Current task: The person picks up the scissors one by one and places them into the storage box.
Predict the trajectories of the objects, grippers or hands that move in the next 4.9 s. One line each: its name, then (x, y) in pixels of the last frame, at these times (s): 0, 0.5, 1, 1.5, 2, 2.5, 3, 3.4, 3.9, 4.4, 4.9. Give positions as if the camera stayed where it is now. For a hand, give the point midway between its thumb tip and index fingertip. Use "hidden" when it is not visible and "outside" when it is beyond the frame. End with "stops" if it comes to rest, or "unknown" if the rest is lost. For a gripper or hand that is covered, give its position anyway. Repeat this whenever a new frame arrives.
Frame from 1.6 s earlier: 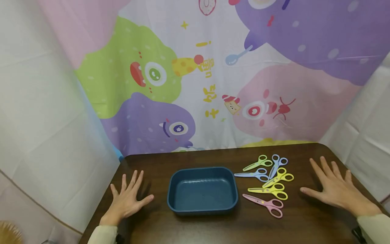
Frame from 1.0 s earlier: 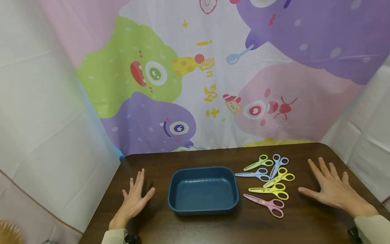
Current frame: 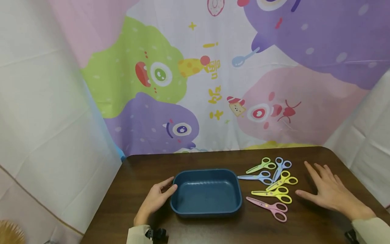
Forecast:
left hand: (174, 176) (176, 183) (176, 185) stops
right hand: (293, 172) (291, 173) (291, 173) (292, 173) (287, 172) (285, 175) (281, 181) (281, 184) (280, 186) (276, 187) (274, 189)

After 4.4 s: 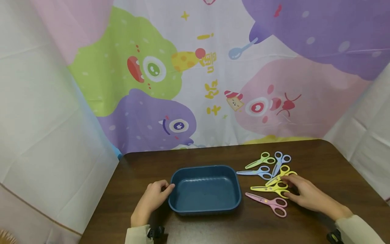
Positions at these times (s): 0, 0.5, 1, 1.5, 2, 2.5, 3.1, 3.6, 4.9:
yellow craft scissors: (272, 189) (272, 189) (273, 189) (274, 190) (273, 186) (268, 181) (263, 173) (259, 174) (240, 172)
right hand: (275, 183) (274, 185) (275, 188) (277, 189) (276, 184) (271, 179) (266, 172) (260, 172) (243, 170)

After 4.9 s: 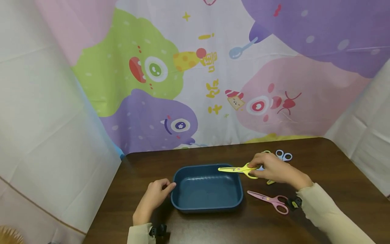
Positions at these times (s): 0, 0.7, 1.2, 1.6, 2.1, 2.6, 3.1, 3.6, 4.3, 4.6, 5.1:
yellow craft scissors: (241, 170) (228, 168) (216, 166) (212, 169) (205, 172) (200, 175) (199, 177) stops
right hand: (244, 168) (232, 166) (220, 164) (216, 167) (209, 170) (204, 173) (202, 174) stops

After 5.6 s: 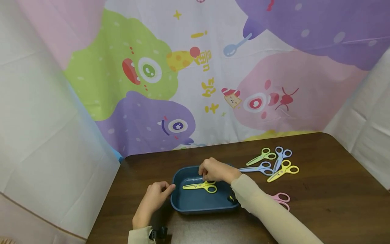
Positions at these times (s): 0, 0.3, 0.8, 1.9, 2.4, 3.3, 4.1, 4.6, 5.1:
right hand: (199, 174) (197, 172) (198, 168) (221, 167) (232, 169) (249, 176) (267, 184) (271, 193) (272, 198)

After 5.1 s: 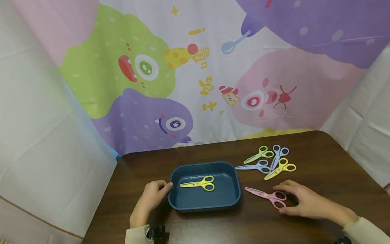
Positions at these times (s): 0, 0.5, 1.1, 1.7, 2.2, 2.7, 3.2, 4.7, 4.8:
pink craft scissors: (268, 197) (268, 196) (269, 197) (275, 192) (272, 179) (272, 178) (266, 174) (229, 163) (227, 163)
right hand: (270, 196) (271, 196) (271, 195) (278, 188) (275, 176) (276, 175) (269, 172) (235, 161) (234, 161)

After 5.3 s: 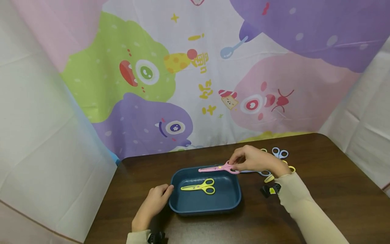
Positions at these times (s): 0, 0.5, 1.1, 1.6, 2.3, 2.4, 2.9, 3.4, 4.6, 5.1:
pink craft scissors: (221, 168) (217, 171) (213, 175) (210, 179) (207, 182) (206, 182) (203, 186) (200, 189) (198, 198) (196, 198)
right hand: (227, 166) (223, 168) (219, 171) (217, 174) (213, 176) (213, 177) (208, 179) (205, 182) (201, 190) (201, 191)

